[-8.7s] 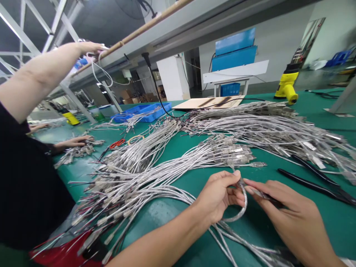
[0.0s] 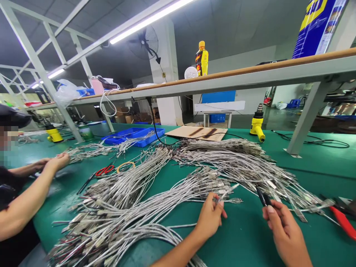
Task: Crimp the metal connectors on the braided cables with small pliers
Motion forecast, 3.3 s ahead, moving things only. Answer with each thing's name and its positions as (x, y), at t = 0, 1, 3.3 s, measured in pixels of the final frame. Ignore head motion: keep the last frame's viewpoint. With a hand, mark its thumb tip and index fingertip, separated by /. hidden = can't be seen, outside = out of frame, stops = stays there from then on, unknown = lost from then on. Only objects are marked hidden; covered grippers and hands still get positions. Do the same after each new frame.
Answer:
silver braided cable with metal connector: (217, 200) (231, 210) (237, 215)
black-handled pliers: (267, 204) (239, 219) (248, 212)
left hand: (226, 201)/(223, 202) (230, 218)/(235, 235) (236, 222)/(244, 221)
right hand: (266, 205)/(264, 203) (233, 219)/(227, 200) (237, 214)/(233, 209)

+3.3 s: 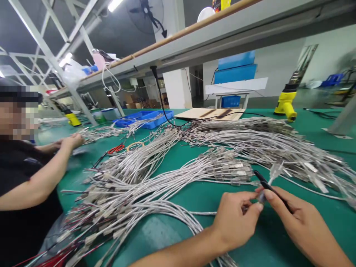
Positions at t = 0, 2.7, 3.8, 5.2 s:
silver braided cable with metal connector: (261, 197) (256, 196) (255, 193) (261, 195)
black-handled pliers: (275, 194) (266, 204) (263, 200) (272, 192)
left hand: (260, 205)/(271, 204) (252, 202)/(267, 208) (255, 198)/(263, 194) (261, 194)/(265, 215)
right hand: (261, 196)/(253, 190) (257, 202)/(251, 190) (259, 198)/(248, 182) (263, 190)/(253, 192)

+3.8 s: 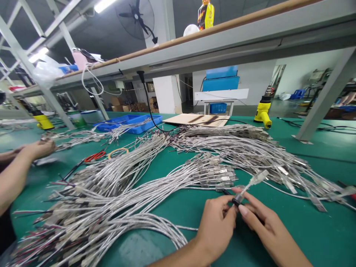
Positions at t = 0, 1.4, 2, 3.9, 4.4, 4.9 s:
black-handled pliers: (245, 208) (252, 199) (248, 207) hidden hidden (246, 206)
left hand: (237, 206)/(245, 200) (243, 202)/(247, 222) (246, 203)/(256, 217) unknown
right hand: (241, 205)/(232, 190) (244, 197)/(237, 199) (240, 201)/(235, 198) unknown

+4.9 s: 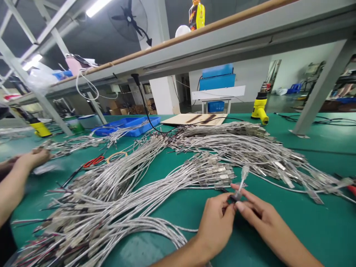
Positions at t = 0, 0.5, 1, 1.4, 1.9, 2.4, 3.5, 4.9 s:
silver braided cable with metal connector: (236, 197) (238, 199) (240, 203) (242, 204) (238, 196) (235, 196) (241, 200) (240, 198)
black-handled pliers: (244, 203) (246, 198) (247, 199) (248, 200) (248, 193) (241, 201) (245, 194) (247, 205)
left hand: (238, 203)/(245, 202) (238, 207)/(241, 207) (242, 211)/(240, 210) (244, 213)/(243, 213) (240, 199)/(251, 216) (240, 199)/(249, 203) (244, 206)/(248, 209) (241, 201)/(247, 220)
right hand: (238, 200)/(228, 187) (239, 197)/(229, 191) (241, 195)/(236, 202) (240, 197)/(238, 207) (242, 191)/(233, 186) (241, 194)/(230, 186) (241, 191)/(237, 201) (238, 201)/(231, 194)

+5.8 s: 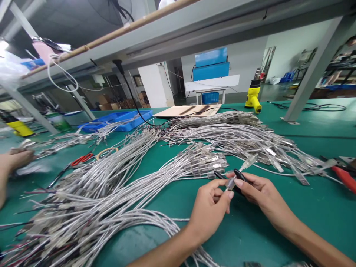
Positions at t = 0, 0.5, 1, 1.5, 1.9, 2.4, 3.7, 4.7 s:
black-handled pliers: (238, 182) (234, 193) (233, 186) (235, 182) (241, 182) (232, 188) (236, 180) (235, 182)
left hand: (235, 191)/(235, 185) (227, 193)/(226, 212) (229, 194)/(229, 211) (231, 190)/(237, 207) (231, 185)/(243, 200) (229, 187)/(237, 186) (232, 192)/(236, 189) (232, 189)/(241, 201)
right hand: (235, 179)/(224, 175) (224, 192)/(220, 180) (229, 184)/(223, 185) (238, 175)/(229, 184) (233, 179)/(231, 184) (231, 182)/(223, 175) (234, 180)/(226, 182) (238, 176)/(230, 185)

